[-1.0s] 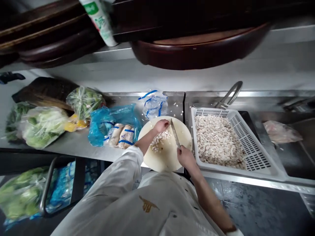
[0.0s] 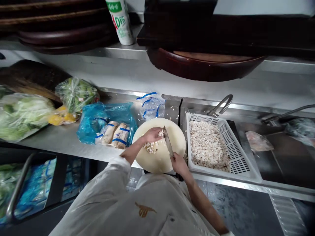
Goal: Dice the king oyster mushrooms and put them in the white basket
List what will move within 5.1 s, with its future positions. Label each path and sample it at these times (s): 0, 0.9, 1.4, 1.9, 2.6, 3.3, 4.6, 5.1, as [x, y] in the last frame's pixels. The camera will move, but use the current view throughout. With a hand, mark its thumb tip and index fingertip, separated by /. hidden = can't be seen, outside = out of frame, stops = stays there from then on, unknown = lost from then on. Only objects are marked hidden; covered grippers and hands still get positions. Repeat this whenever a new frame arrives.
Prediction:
steel cleaver with black handle: [168, 143] [210, 150] [257, 142] [210, 145] [168, 149] [160, 151] hidden hidden
batch of diced mushroom: [160, 134] [201, 134] [221, 155] hidden hidden hidden hidden hidden
batch of diced mushroom: [151, 147] [151, 147] [151, 147] [151, 142] [156, 150] [156, 139] [204, 157] hidden
left hand: [163, 138]/[164, 130] [208, 135]/[206, 129] [224, 155]/[224, 153] [160, 161]/[153, 147] [159, 168]/[159, 146] [157, 138]/[154, 133] [205, 159]/[206, 158] [113, 131]/[110, 131]
right hand: [171, 156]/[172, 159] [206, 165]/[207, 168] [244, 156]/[245, 161] unknown

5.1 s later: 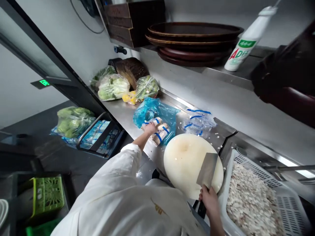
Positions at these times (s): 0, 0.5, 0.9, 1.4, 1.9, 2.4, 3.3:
steel cleaver with black handle: hidden [206, 169] [203, 163] [197, 166] [195, 162] stops
king oyster mushroom: [154, 125] [161, 133] [195, 162] [190, 166] [190, 164] stops
left hand: [159, 126]/[156, 125] [164, 126]/[164, 130] [195, 163]/[198, 154] [186, 171]/[192, 162] [187, 170]/[190, 161] [187, 169]/[191, 161] [186, 168]/[189, 161]

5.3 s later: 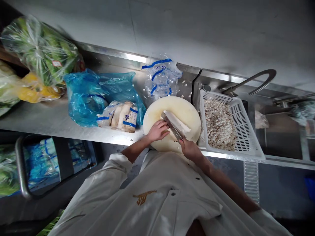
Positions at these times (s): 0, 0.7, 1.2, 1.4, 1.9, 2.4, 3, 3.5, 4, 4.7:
steel cleaver with black handle: hidden [198, 115] [193, 123] [192, 121] [190, 122] [190, 122] [190, 121] [192, 123] [180, 133] [205, 128]
left hand: [169, 132]/[169, 128] [167, 130]/[178, 120] [158, 133]/[167, 128] [157, 130]/[168, 123] [159, 130]/[166, 125] [162, 127]/[167, 124] [161, 132]/[169, 127] [162, 138]/[170, 131] [176, 139]/[178, 137] [177, 136]/[178, 134]

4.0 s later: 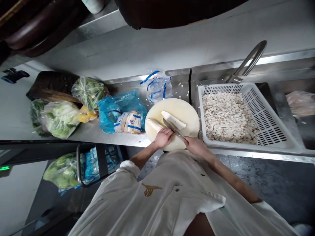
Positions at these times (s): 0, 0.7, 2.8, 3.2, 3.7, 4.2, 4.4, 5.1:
steel cleaver with black handle: [174, 130] [192, 120] [240, 118] [185, 126] [169, 123] [165, 120] [165, 120] [165, 125]
king oyster mushroom: [166, 130] [169, 127] [173, 125] [166, 128] [164, 130] [164, 129] [164, 129] [162, 127]
left hand: [172, 136]/[174, 134] [174, 134]/[176, 132] [184, 123]/[191, 119] [167, 125]/[170, 124] [165, 126]/[166, 122] [163, 126]/[165, 123] [163, 126]/[165, 124] [157, 130]/[152, 125]
right hand: [183, 139]/[184, 142] [196, 135]/[198, 142] [231, 139]/[230, 146] [192, 139]/[193, 143] [178, 133]/[181, 136] [173, 129]/[176, 131] [172, 129]/[176, 131] [174, 135]/[177, 137]

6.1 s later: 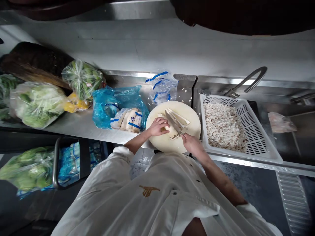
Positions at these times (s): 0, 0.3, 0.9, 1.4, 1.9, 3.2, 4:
steel cleaver with black handle: [174, 123] [170, 122] [169, 124] [168, 120] [168, 123] stops
left hand: [168, 133]/[169, 128] [168, 133]/[169, 127] [167, 133]/[168, 127] [167, 132]/[167, 127] [166, 131]/[167, 127] [165, 128]/[166, 124] [164, 127]/[165, 125]
right hand: [182, 137]/[183, 139] [176, 135]/[178, 138] stops

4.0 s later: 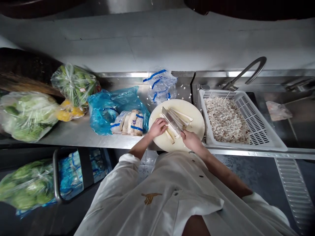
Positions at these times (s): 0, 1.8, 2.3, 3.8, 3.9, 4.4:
steel cleaver with black handle: [172, 122] [179, 123] [198, 113] [183, 114] [185, 114] [179, 113]
king oyster mushroom: [172, 125] [168, 119] [177, 118] [175, 124] stops
left hand: [168, 127]/[169, 124] [172, 123]/[163, 120] [176, 129]/[176, 113] [181, 132]/[174, 116] [181, 132]/[174, 116] [178, 133]/[172, 118]
right hand: [180, 132]/[182, 135] [190, 137]/[188, 137] [202, 126]/[201, 129] [194, 125]/[194, 128] [193, 125]/[193, 127] [188, 124]/[189, 127]

